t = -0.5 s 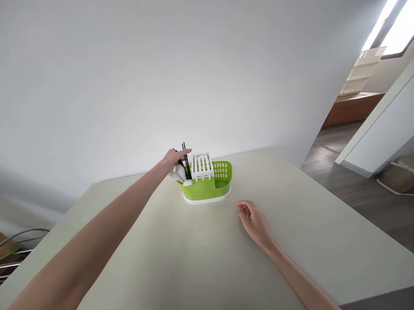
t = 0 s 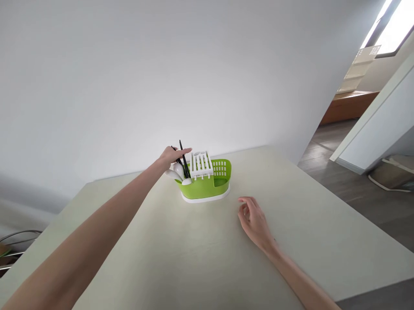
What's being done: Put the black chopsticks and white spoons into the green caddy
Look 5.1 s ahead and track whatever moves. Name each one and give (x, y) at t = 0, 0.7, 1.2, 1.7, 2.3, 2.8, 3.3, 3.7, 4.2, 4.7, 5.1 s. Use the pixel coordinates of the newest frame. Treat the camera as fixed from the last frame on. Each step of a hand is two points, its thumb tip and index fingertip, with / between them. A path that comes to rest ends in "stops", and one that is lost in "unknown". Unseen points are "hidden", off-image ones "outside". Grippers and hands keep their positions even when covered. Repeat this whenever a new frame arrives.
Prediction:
green and white utensil caddy: (204, 183) (218, 174) (231, 166) stops
left hand: (191, 149)/(182, 150) (143, 191)/(142, 194) (153, 240)/(149, 221) (156, 263)/(149, 240) (172, 242)/(167, 220) (170, 242)/(166, 220) unknown
right hand: (241, 208)/(236, 201) (234, 184)/(232, 173) (250, 186)/(252, 170) (244, 239)/(244, 216) (243, 244)/(246, 221) (243, 244)/(246, 221) (243, 244)/(246, 221) (244, 244)/(246, 220) (246, 243)/(247, 219) (253, 180)/(257, 162) (252, 182)/(252, 165)

